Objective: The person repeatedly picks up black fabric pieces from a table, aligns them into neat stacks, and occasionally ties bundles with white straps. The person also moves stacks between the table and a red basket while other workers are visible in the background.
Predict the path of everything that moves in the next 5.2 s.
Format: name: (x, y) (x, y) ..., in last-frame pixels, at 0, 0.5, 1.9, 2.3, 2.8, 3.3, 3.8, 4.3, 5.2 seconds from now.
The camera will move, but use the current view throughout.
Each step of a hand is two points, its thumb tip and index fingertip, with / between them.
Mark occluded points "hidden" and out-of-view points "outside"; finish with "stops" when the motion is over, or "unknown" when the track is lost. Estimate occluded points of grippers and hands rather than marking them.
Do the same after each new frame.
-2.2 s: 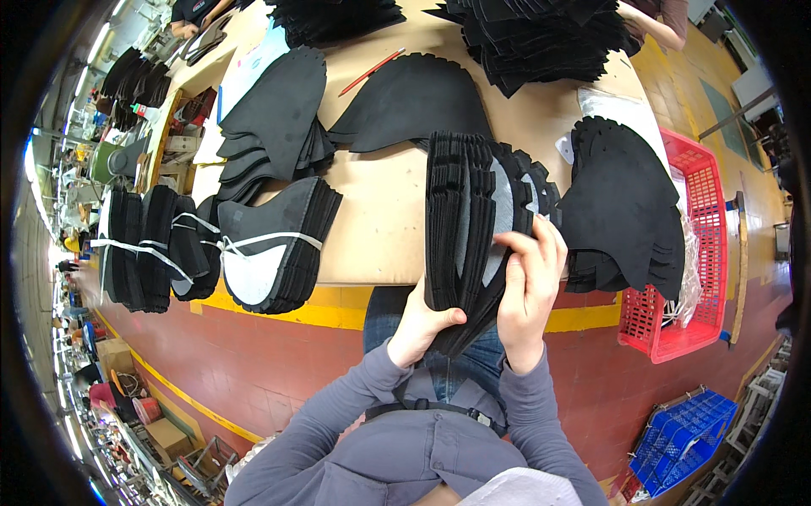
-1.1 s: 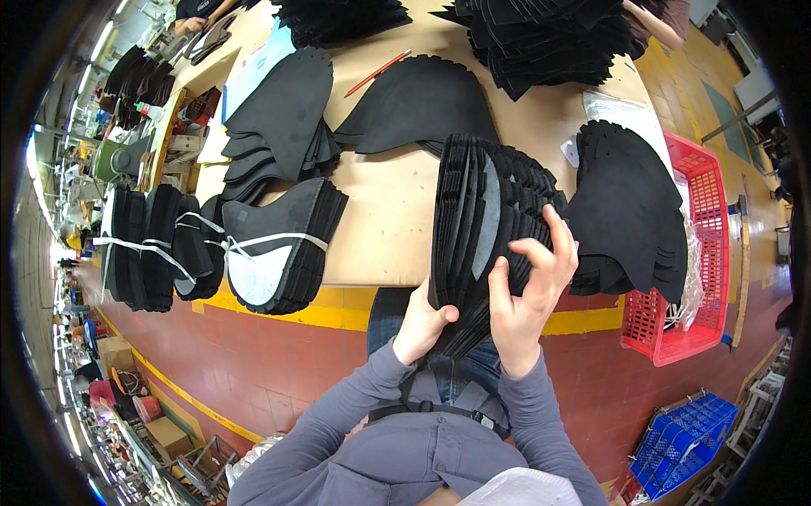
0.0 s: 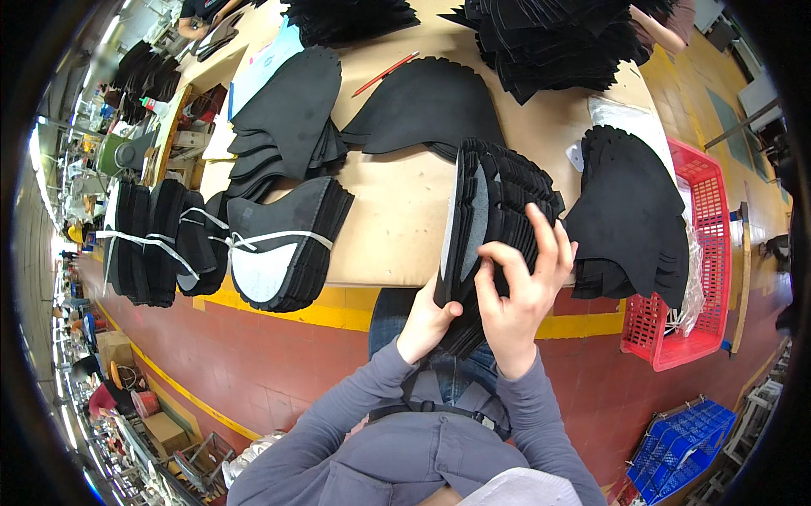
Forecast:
stack of black fabric pieces with grey patches: (494, 234) (414, 230) (406, 212) (405, 208) (412, 207) stops
stack of black scalloped fabric pieces: (630, 215) (630, 215) (630, 215) (621, 217) (623, 213) (619, 231) (604, 231) (614, 271) (475, 207)
left hand: (456, 308)/(459, 265) (380, 274)/(387, 285) (360, 226)/(355, 212) (354, 217)/(333, 197) (551, 257)/(553, 229) (583, 233)/(559, 201) (574, 302)/(580, 274) (568, 321)/(567, 275) (477, 235)/(450, 164)
right hand: (482, 262)/(484, 257) (477, 266)/(506, 231) (506, 245)/(516, 225) (621, 268)/(649, 251) (662, 208)/(677, 188) (660, 236)/(668, 226) (641, 238)/(634, 215) (627, 340)/(678, 290) (567, 225)/(551, 169)

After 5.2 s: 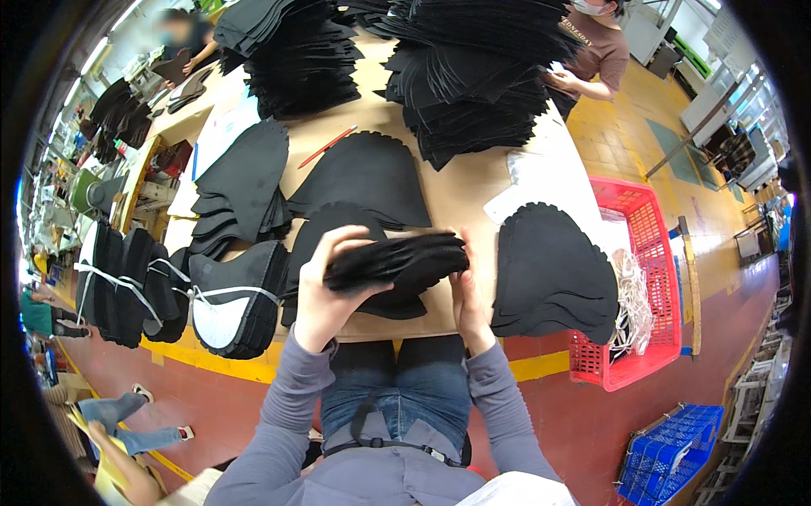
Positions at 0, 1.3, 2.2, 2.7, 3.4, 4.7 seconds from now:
stack of black scalloped fabric pieces: (395, 263) (359, 291) (399, 279) (378, 251) (373, 260) (388, 250)
left hand: (392, 285)/(366, 228) (263, 335)/(264, 286) (382, 298)/(341, 229) (366, 272)/(289, 179) (381, 296)/(354, 209) (339, 289)/(346, 259)
right hand: (474, 270)/(464, 224) (425, 318)/(446, 281) (439, 302)/(477, 228) (422, 274)/(444, 237) (395, 289)/(425, 218) (454, 263)/(465, 236)

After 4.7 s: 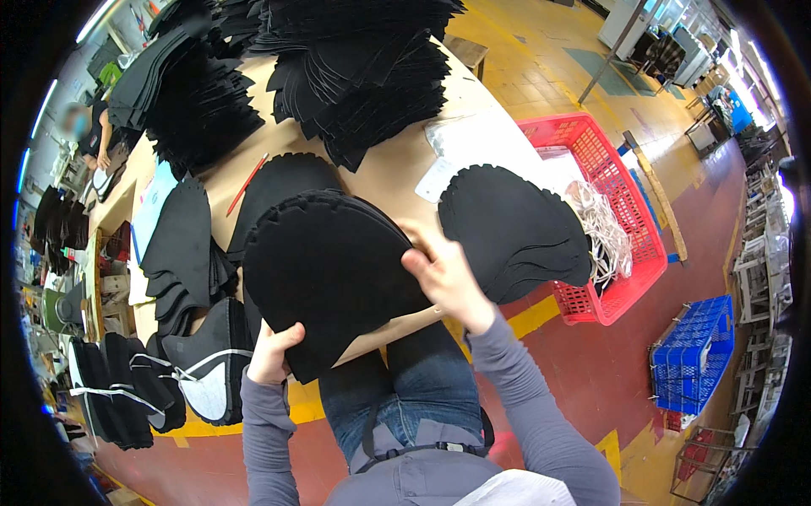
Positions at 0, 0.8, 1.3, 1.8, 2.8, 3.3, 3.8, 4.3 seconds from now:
stack of black scalloped fabric pieces: (329, 272) (343, 290) (316, 303) (325, 258) (318, 299) (294, 283) (316, 275) (302, 288)
small batch of black scalloped fabric pieces: (509, 234) (508, 222) (351, 275) (344, 271) (323, 308) (294, 299) (324, 290) (300, 302)
left hand: (298, 326)/(296, 293) (287, 301)/(312, 300) (256, 290)/(309, 290) (313, 334)/(288, 290) (307, 330)/(250, 281) (272, 326)/(216, 278) (287, 317)/(248, 278) (267, 317)/(245, 297)
right hand: (398, 262)/(401, 230) (555, 208)/(554, 181) (398, 267)/(401, 231) (398, 270)/(389, 200) (348, 311)/(350, 250) (331, 299)/(339, 239) (351, 295)/(361, 245) (339, 304)/(347, 248)

